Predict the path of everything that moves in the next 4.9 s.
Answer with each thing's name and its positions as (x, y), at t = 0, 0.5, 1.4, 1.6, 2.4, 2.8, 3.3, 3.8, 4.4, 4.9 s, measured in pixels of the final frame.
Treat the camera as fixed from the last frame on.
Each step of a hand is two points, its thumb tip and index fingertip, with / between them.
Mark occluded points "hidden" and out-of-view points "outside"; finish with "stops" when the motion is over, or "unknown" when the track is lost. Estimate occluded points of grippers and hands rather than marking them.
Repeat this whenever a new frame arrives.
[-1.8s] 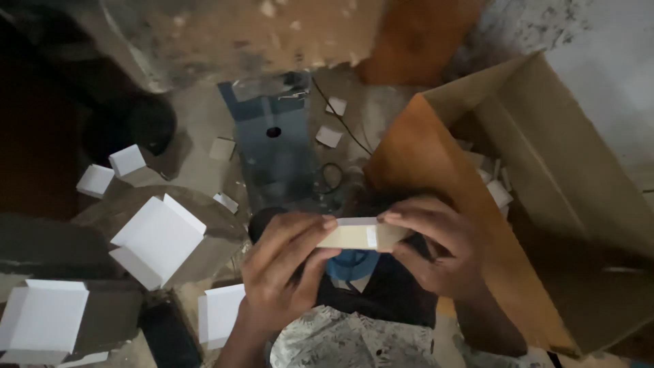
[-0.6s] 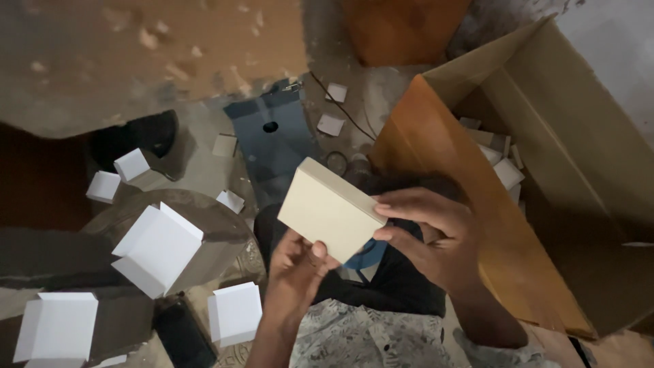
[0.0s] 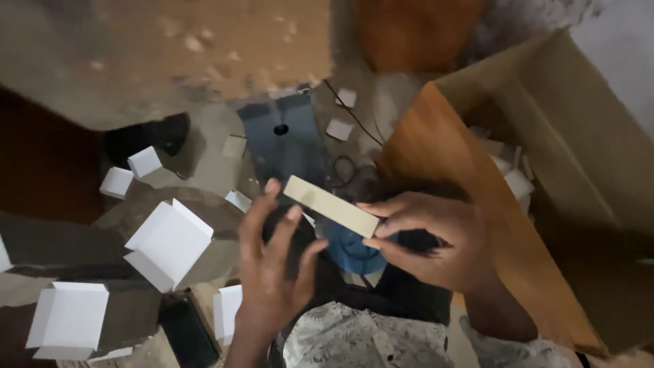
small cream cardboard box tray: (331, 206) (318, 230) (328, 245) (358, 226) hidden hidden hidden hidden hidden hidden
small cream cardboard box tray: (169, 244) (169, 244) (169, 244) (169, 244) (155, 239) (276, 193) (268, 127) (274, 118) (269, 127) (263, 137)
left hand: (317, 238)/(289, 202) (300, 246)/(285, 226) (313, 248)/(308, 228) (305, 243)/(288, 215) (181, 258)/(185, 255) (229, 196)/(206, 181) (216, 121)/(197, 109) (224, 138)/(218, 120) (212, 131)/(208, 121) (212, 143)/(203, 125)
right hand: (371, 245)/(381, 228) (383, 233)/(389, 185) (376, 271)/(361, 263) (409, 249)/(398, 242) (449, 186)/(458, 160) (296, 205)/(302, 144) (309, 106)/(315, 99) (322, 100)/(316, 79) (309, 109)/(320, 85) (306, 125)/(315, 91)

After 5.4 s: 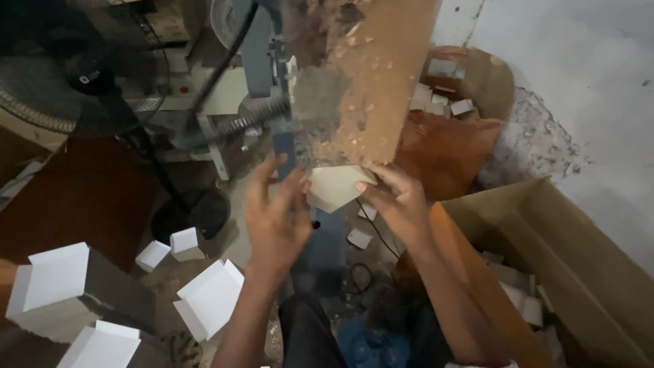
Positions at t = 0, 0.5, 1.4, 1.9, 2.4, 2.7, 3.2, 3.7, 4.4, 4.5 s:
small cream cardboard box tray: (336, 186) (333, 188) (341, 251) (439, 233) (472, 246) (490, 252) stops
small cream cardboard box tray: (209, 298) (209, 298) (209, 298) (209, 298) (213, 287) (302, 280) (340, 194) (347, 187) (332, 198) (330, 204)
left hand: (301, 188)/(303, 171) (300, 190)/(302, 175) (322, 304)/(290, 209) (301, 295)/(276, 245) (219, 315)/(227, 310) (266, 287)/(267, 269) (313, 189)/(310, 172) (323, 208)/(331, 198) (309, 217)/(310, 198) (306, 222)/(306, 204)
right hand: (359, 185)/(362, 168) (358, 188)/(365, 170) (362, 305)/(358, 264) (434, 304)/(459, 242) (435, 258)/(436, 241) (340, 285)/(346, 240) (367, 185)/(383, 168) (369, 188)/(373, 188) (358, 186)/(369, 169) (355, 177)/(363, 162)

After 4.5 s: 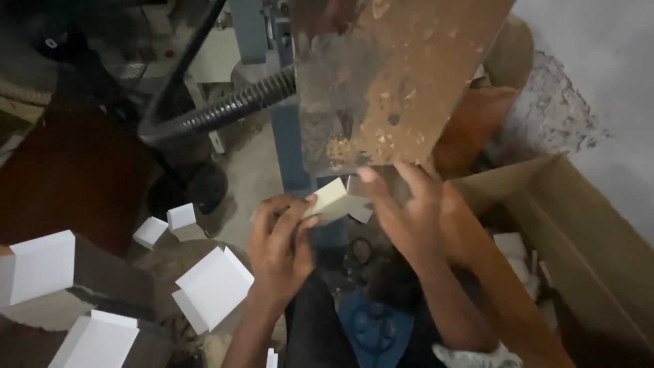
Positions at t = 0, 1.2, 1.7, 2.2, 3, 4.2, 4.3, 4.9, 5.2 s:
small cream cardboard box tray: (338, 200) (366, 171) (350, 177) (350, 201) (369, 232) hidden hidden hidden hidden
small cream cardboard box tray: (213, 288) (213, 288) (213, 288) (213, 288) (213, 288) (212, 279) (319, 275) (340, 182) (337, 176)
left hand: (310, 216)/(310, 198) (339, 197)/(351, 173) (314, 177)/(308, 164) (332, 233)/(295, 156) (339, 294)/(315, 186) (226, 298)/(233, 291) (268, 271)/(270, 262) (302, 174)/(303, 158) (308, 178)/(304, 161)
right hand: (368, 167)/(376, 149) (370, 189)/(381, 156) (369, 171)/(379, 153) (369, 227)/(368, 220) (404, 289)/(393, 185) (403, 283)/(424, 237) (352, 283)/(366, 226) (362, 179)/(378, 160) (367, 177)/(374, 163)

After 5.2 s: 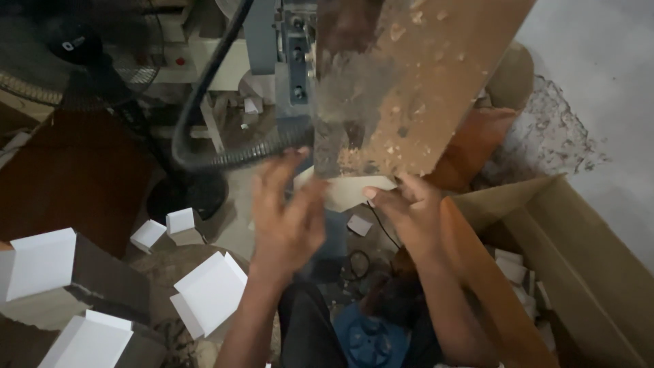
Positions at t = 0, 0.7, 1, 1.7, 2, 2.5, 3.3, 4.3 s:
small cream cardboard box tray: (345, 190) (350, 194) (356, 188) (364, 190) (347, 200) (354, 244) (379, 289) hidden
left hand: (316, 191)/(313, 174) (315, 193)/(312, 178) (326, 196)/(326, 176) (331, 201)/(338, 183) (312, 196)/(313, 180) (331, 278)/(303, 190) (336, 342)/(322, 233) (228, 316)/(231, 306)
right hand: (373, 192)/(379, 178) (367, 194)/(375, 177) (378, 193)/(394, 172) (378, 192)/(398, 164) (367, 193)/(380, 171) (377, 263)/(377, 256) (408, 350)/(422, 242) (487, 321)/(538, 283)

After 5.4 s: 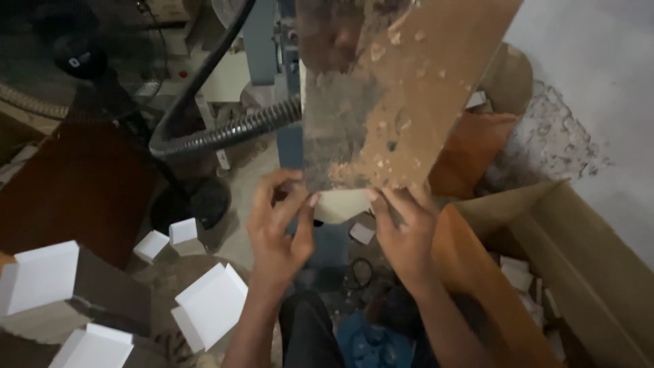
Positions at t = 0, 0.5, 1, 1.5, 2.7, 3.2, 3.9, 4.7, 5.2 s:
small cream cardboard box tray: (341, 203) (368, 216) (344, 202) (343, 200) (345, 228) (358, 257) hidden hidden hidden
small cream cardboard box tray: (211, 306) (211, 306) (211, 306) (211, 306) (211, 306) (211, 306) (212, 292) (348, 207) (351, 193)
left hand: (314, 197)/(307, 188) (349, 232)/(369, 212) (306, 199)/(307, 183) (307, 195)/(308, 183) (330, 273)/(292, 182) (332, 318)/(304, 213) (212, 321)/(218, 315) (320, 199)/(311, 180) (325, 209)/(334, 188)
right hand: (370, 190)/(379, 180) (380, 214)/(380, 187) (363, 191)/(372, 175) (364, 192)/(375, 177) (370, 244)/(370, 239) (386, 317)/(400, 222) (462, 300)/(480, 270) (363, 203)/(383, 173) (379, 202)/(382, 188)

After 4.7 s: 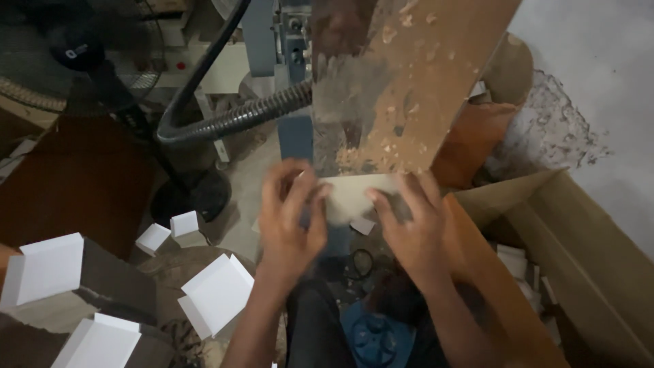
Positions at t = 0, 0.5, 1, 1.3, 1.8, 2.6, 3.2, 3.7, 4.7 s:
small cream cardboard box tray: (355, 196) (357, 183) (351, 192) (360, 187) (342, 188) (349, 206) (311, 212) (341, 185) (366, 276)
left hand: (326, 190)/(317, 171) (331, 200)/(340, 178) (312, 189)/(314, 177) (333, 204)/(345, 188) (319, 194)/(321, 169) (322, 226)/(316, 203) (284, 235)/(280, 221) (313, 184)/(311, 170) (340, 333)/(298, 220)
right hand: (368, 194)/(387, 164) (382, 194)/(385, 180) (371, 186)/(380, 169) (376, 191)/(390, 159) (369, 187)/(377, 159) (366, 209)/(378, 180) (373, 180)/(382, 167) (381, 186)/(392, 172) (389, 321)/(391, 294)

